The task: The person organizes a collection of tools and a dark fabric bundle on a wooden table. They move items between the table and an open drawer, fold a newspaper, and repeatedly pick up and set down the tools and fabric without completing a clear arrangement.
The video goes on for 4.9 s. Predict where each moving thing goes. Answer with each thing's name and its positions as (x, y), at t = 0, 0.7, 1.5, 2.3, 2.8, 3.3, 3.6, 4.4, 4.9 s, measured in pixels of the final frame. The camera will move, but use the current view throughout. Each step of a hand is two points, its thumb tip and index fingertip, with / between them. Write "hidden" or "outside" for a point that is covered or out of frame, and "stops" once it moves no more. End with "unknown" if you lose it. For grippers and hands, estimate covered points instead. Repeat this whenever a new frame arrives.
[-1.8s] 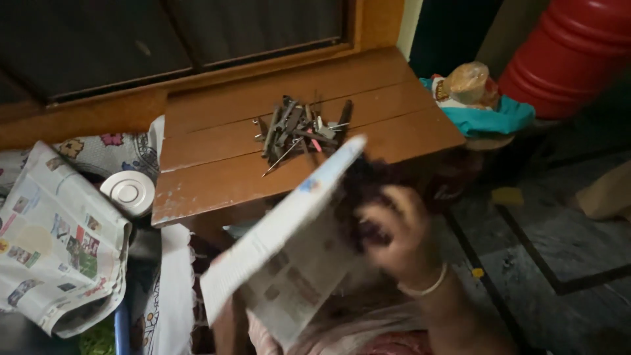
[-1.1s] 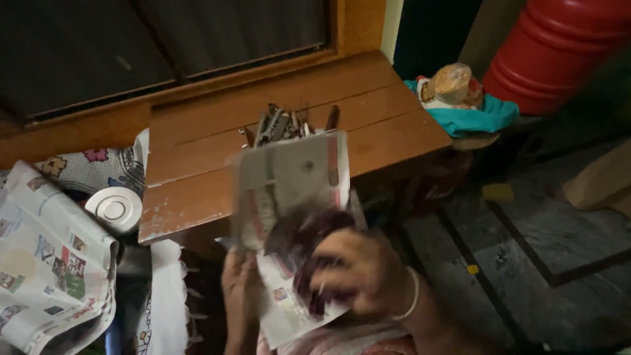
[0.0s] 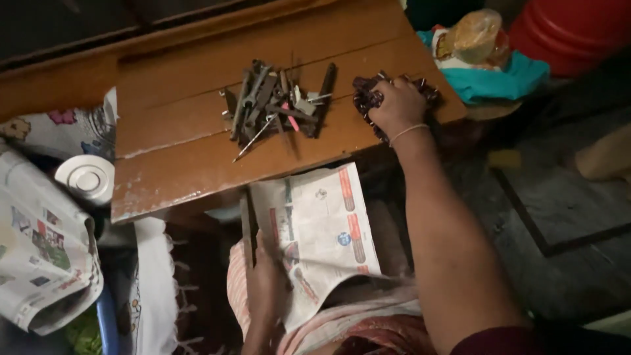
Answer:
folded newspaper sheet: (317, 237) (314, 237) (307, 224) (310, 223) (312, 217) stops
dark maroon patterned cloth: (389, 101) (388, 105) (392, 104) (381, 113) (343, 240) (303, 294) (224, 226) (337, 209) (372, 76)
left hand: (266, 249)/(266, 238) (268, 259)/(248, 222) (335, 271)/(326, 236) (334, 284)/(332, 264) (340, 291)/(331, 283) (281, 254)/(308, 237) (223, 270)/(240, 242) (202, 186)/(198, 181) (189, 132)/(189, 129)
right hand: (376, 109)/(376, 93) (374, 111)/(376, 92) (377, 110)/(379, 92) (367, 128)/(366, 113) (350, 269)/(337, 254) (306, 292)/(286, 275) (230, 234)/(210, 221) (365, 222)/(345, 202) (371, 79)/(378, 60)

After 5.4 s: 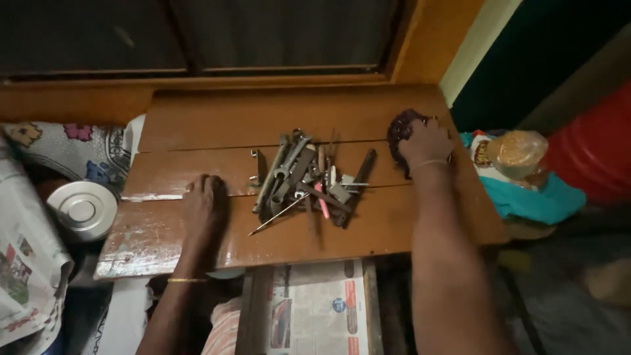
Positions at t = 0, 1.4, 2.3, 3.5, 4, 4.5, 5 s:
dark maroon patterned cloth: (412, 140) (394, 142) (378, 138) (337, 162) (374, 147) (373, 150) (337, 169)
slim dark metal rod: hidden (331, 151) (292, 132) (337, 139) (333, 149) (317, 139) (324, 141)
left hand: (222, 187)/(221, 185) (324, 152)/(317, 149) (291, 130)/(300, 133) (323, 161)/(321, 147) (328, 158)/(333, 154) (316, 146)/(316, 136) (317, 162)/(318, 140)
right hand: (405, 142)/(414, 126) (403, 136)/(410, 119) (388, 136)/(402, 105) (346, 175)/(345, 139) (383, 145)/(379, 114) (378, 160)/(370, 122) (344, 181)/(332, 136)

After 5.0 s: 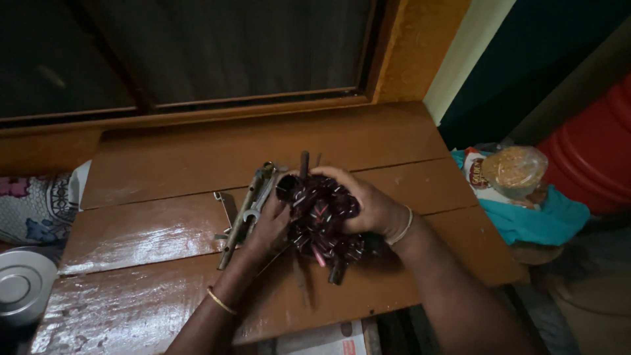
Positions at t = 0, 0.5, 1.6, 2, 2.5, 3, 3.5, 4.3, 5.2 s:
dark maroon patterned cloth: (320, 217) (383, 151) (378, 153) (380, 152) (383, 153) (413, 137) (431, 136) (375, 161) (372, 169)
long dark flat metal file: (337, 271) (337, 271) (337, 271) (342, 200) (355, 212) (376, 218) (404, 219) (312, 165) (295, 172)
slim dark metal rod: (304, 176) (316, 191) (347, 235) (338, 216) (346, 229) (355, 225) (348, 228) hidden hidden
left hand: (297, 201)/(296, 174) (311, 198)/(305, 183) (346, 250)/(330, 219) (338, 227)/(322, 195) (328, 228)/(328, 214) (343, 235)/(349, 214) (352, 239)/(357, 216) (305, 201)/(292, 167) (287, 193)/(277, 170)
right hand: (329, 233)/(311, 175) (385, 154)/(398, 115) (382, 156)/(394, 121) (384, 157)/(396, 121) (392, 159)/(402, 121) (423, 144)/(437, 116) (445, 143)/(450, 118) (373, 163)/(378, 126) (372, 171)/(373, 139)

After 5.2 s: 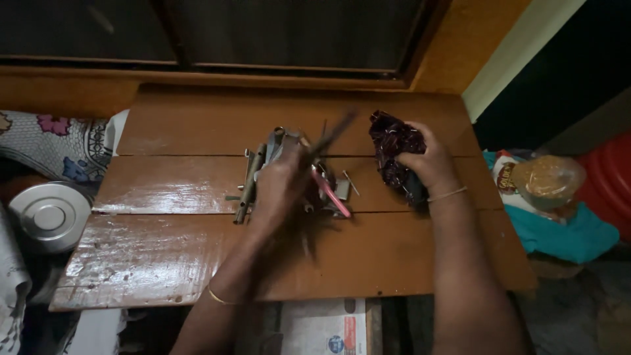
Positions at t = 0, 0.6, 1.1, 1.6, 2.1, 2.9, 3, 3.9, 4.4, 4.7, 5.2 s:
dark maroon patterned cloth: (397, 156) (373, 175) (404, 146) (407, 148) (408, 150) (408, 150) (407, 151) (400, 149) (401, 152) (397, 153) (374, 175)
long dark flat metal file: (323, 144) (339, 171) (335, 149) (355, 161) (357, 213) (307, 324) (312, 341) (348, 350) stops
long silver needle: (277, 233) (277, 233) (277, 233) (277, 233) (277, 233) (277, 233) (277, 233) (347, 196) (348, 171) (348, 160) (324, 172)
left hand: (309, 169)/(302, 144) (337, 186)/(327, 168) (328, 176)/(316, 161) (337, 185)/(330, 166) (335, 251)/(327, 230) outside/(287, 340) (286, 352)/(287, 338) (335, 222)/(334, 211) (353, 178)/(347, 179) (342, 172)/(333, 168) (323, 191)/(313, 186)
right hand: (398, 157)/(403, 125) (368, 177)/(365, 144) (405, 150)/(415, 120) (406, 148)/(415, 119) (405, 145)/(419, 117) (406, 149)/(419, 119) (405, 150)/(418, 120) (398, 150)/(410, 120) (399, 154)/(410, 123) (398, 153)/(409, 123) (379, 175)/(378, 140)

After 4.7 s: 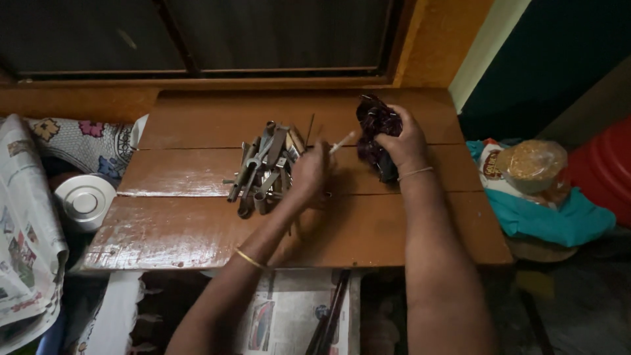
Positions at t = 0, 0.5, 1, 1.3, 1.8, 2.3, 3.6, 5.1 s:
dark maroon patterned cloth: (378, 136) (355, 155) (372, 141) (374, 139) (374, 141) (373, 143) (371, 142) (353, 144)
long silver needle: (338, 146) (315, 156) (297, 142) (284, 132) (340, 195) hidden hidden hidden
small gray metal block: (328, 172) (328, 172) (306, 167) (290, 163) hidden hidden hidden (318, 159)
left hand: (331, 156)/(324, 153) (311, 171)/(304, 167) (332, 190)/(328, 181) (285, 148)/(296, 158) (323, 193)/(324, 186) (336, 197)/(331, 198) (326, 210)/(327, 211) (335, 156)/(337, 151)
right hand: (378, 136)/(387, 109) (359, 154)/(357, 123) (372, 140)/(378, 111) (372, 137)/(380, 110) (372, 140)/(380, 112) (372, 141)/(379, 112) (370, 141)/(377, 112) (354, 146)/(357, 115)

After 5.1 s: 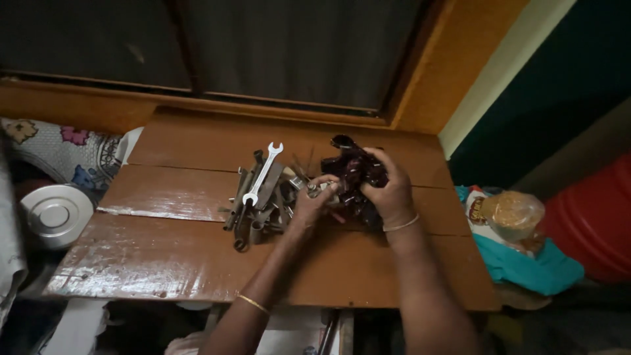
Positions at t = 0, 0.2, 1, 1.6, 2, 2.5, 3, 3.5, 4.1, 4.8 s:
dark maroon patterned cloth: (357, 179) (338, 193) (354, 214) (354, 206) (389, 172) (358, 193) (376, 177) stops
long silver needle: hidden hidden hidden hidden hidden hidden hidden outside (299, 347) (299, 347)
small gray metal block: (317, 189) (310, 194) (302, 182) (304, 184) (326, 196) (321, 198) (314, 211) (308, 277) outside outside
left hand: (334, 188)/(335, 183) (329, 187)/(331, 185) (316, 181)/(319, 173) (321, 179)/(320, 170) (342, 194)/(343, 189) (335, 197)/(337, 191) (336, 211)/(337, 205) outside/(310, 347) (314, 298)/(311, 294) (297, 184)/(280, 165)
right hand: (357, 181)/(363, 153) (347, 204)/(344, 175) (360, 217)/(344, 189) (362, 206)/(350, 168) (388, 183)/(400, 153) (374, 201)/(368, 168) (382, 175)/(384, 153) (378, 180)/(379, 155) stops

